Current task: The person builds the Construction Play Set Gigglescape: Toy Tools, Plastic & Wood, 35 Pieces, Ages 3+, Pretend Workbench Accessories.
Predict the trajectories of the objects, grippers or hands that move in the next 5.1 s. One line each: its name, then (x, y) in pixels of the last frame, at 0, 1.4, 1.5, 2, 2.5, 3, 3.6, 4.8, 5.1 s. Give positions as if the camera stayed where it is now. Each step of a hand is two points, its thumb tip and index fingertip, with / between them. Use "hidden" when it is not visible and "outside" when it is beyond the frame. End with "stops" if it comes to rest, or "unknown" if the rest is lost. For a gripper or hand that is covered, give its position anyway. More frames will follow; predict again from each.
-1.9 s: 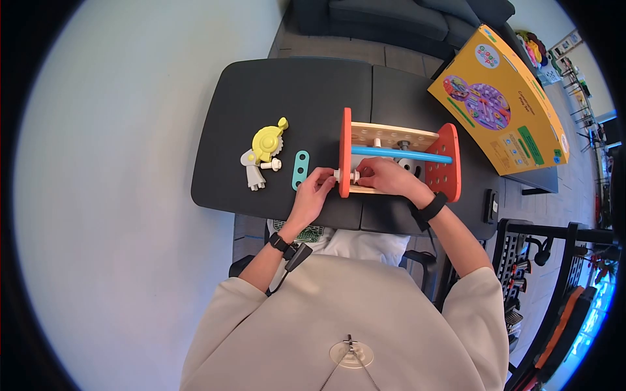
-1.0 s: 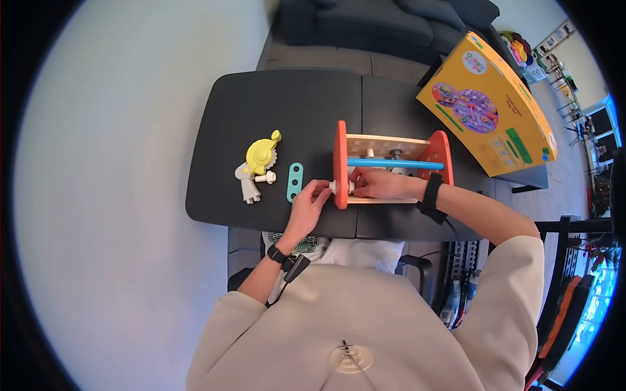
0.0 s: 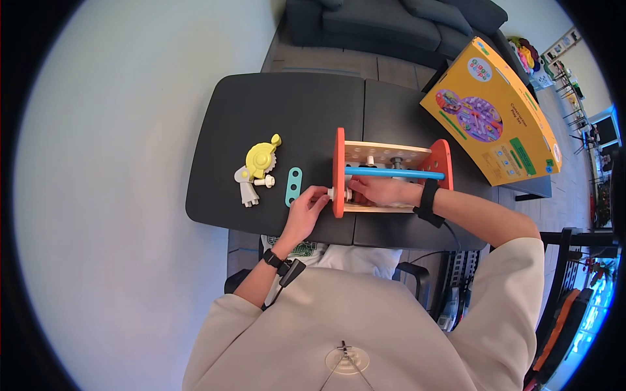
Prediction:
wooden toy toolbox workbench: (390, 176) (390, 176) (390, 176) (390, 176) (390, 176) (390, 176) (396, 177) (373, 169) (373, 169)
white toy bolt: (333, 194) hidden hidden (332, 194) (332, 193) (336, 194) (336, 196) (311, 139) (311, 139)
right hand: (345, 191)/(350, 190) (342, 193)/(343, 189) (343, 193)/(343, 189) (343, 193)/(349, 189) (343, 196)/(341, 188) (358, 201)/(358, 193) (458, 159)/(440, 163) (436, 195)/(437, 173) (416, 204)/(418, 185)

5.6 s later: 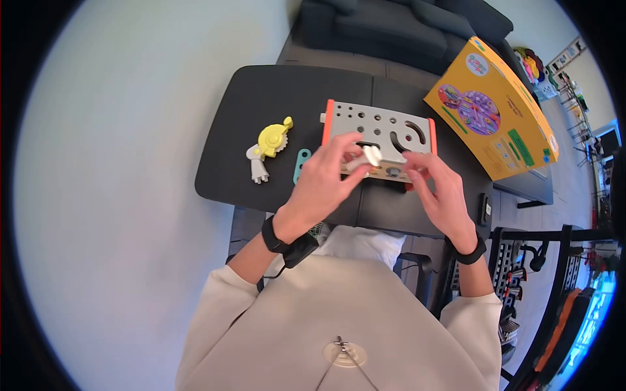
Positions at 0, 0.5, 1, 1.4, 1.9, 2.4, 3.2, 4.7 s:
white toy bolt: (365, 158) (428, 162) (426, 150) (427, 149) (427, 148) (428, 150) (424, 153) hidden
left hand: (364, 164)/(356, 134) (423, 171)/(427, 142) (409, 156)/(415, 147) (419, 156)/(419, 143) (424, 149)/(428, 118) (421, 153)/(432, 114) (429, 163)/(435, 119) (420, 155)/(426, 109)
right hand: (411, 170)/(406, 158) (442, 164)/(440, 153) (438, 149)/(443, 142) (429, 147)/(439, 139) (436, 147)/(439, 140) (439, 152)/(431, 143) (429, 149)/(434, 143) (431, 152)/(439, 146)

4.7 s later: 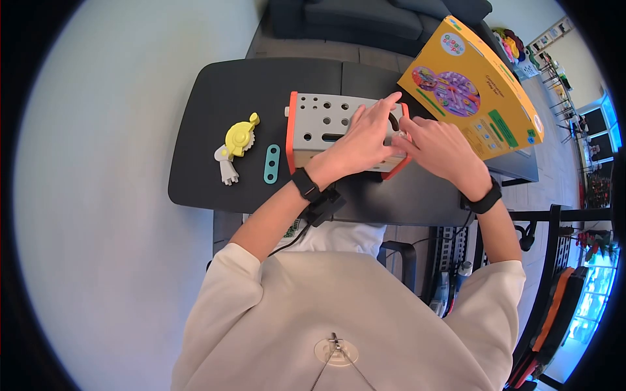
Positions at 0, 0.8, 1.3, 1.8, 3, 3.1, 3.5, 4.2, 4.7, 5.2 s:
left hand: (393, 144)/(397, 94) (402, 156)/(403, 101) (396, 153)/(399, 107) (391, 151)/(392, 108) (391, 149)/(400, 107) (394, 148)/(403, 106) (389, 148)/(398, 107) (385, 157)/(397, 110) (352, 136)/(357, 111) (233, 148)/(222, 139)
right hand: (405, 140)/(414, 132) (398, 139)/(410, 132) (396, 139)/(403, 131) (398, 143)/(401, 127) (398, 142)/(403, 132) (401, 144)/(406, 133) (392, 143)/(400, 130) (393, 144)/(401, 136) (393, 145)/(402, 136) (379, 168)/(388, 162)

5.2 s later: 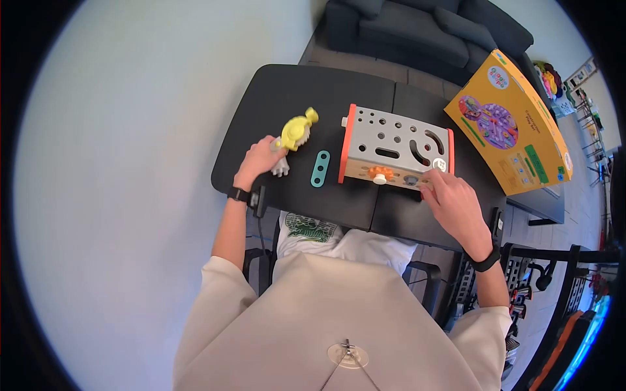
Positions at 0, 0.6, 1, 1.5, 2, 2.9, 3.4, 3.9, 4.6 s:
yellow and gray toy circular saw: (292, 137) (371, 101) (370, 119) (370, 116) (370, 116) (370, 116) (370, 118) (369, 129) (366, 117)
teal three-hole strip: (320, 169) (320, 169) (320, 169) (320, 169) (309, 168) (366, 149) stops
left hand: (285, 147)/(275, 137) (369, 103)/(375, 79) (369, 112)/(375, 88) (327, 121)/(340, 87) (294, 169)/(307, 156) (353, 153)/(359, 134) (348, 133)/(359, 97) (333, 135)/(371, 115) (330, 149)/(322, 113)
right hand: (425, 185)/(433, 181) (406, 177)/(413, 172) (404, 180)/(414, 177) (405, 192)/(411, 184) (397, 200)/(402, 189) (382, 167)/(390, 151) (382, 164)/(389, 149) (385, 166)/(393, 147) (455, 192)/(460, 181)

